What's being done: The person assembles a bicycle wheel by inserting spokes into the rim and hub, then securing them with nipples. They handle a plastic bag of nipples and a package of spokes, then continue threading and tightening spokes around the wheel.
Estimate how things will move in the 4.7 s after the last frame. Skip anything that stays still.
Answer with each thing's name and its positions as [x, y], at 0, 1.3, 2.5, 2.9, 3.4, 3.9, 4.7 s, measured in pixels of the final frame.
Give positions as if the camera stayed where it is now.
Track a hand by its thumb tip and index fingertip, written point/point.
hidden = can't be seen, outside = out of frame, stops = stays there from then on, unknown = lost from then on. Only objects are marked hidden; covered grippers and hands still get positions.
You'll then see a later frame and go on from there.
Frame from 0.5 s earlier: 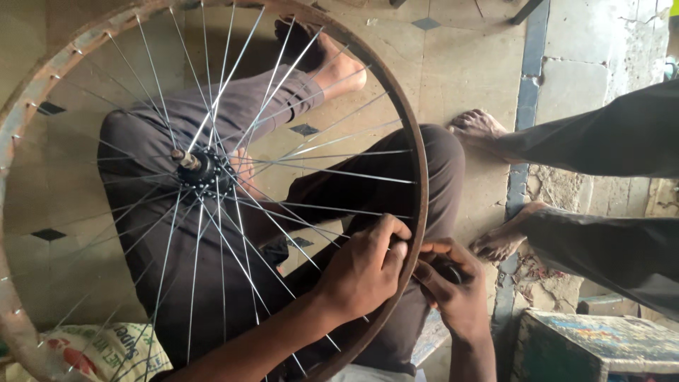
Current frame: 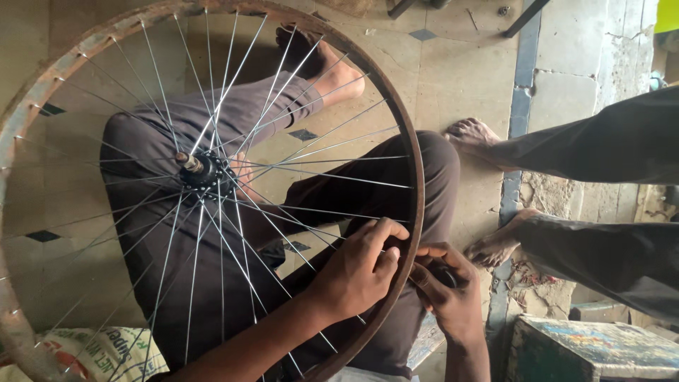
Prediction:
rusty spoked bicycle wheel: [202, 176] [208, 174] [188, 184] stops
left hand: [398, 244]/[401, 234] [398, 242]/[396, 239] [384, 266]/[385, 260] [383, 269]/[384, 264] [375, 257]/[382, 258] [381, 268]/[384, 260] [380, 270]/[385, 261]
right hand: [411, 266]/[413, 254] [415, 262]/[422, 243] [392, 290]/[399, 273] stops

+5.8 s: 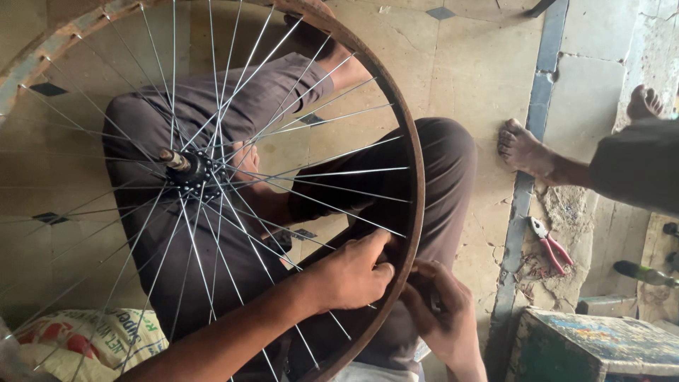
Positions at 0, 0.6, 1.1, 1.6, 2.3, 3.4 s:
right hand: [405, 287]/[410, 268] [411, 288]/[415, 270] [440, 295]/[456, 274] [495, 264]/[525, 227] [434, 267]/[437, 254] [413, 278]/[415, 263]

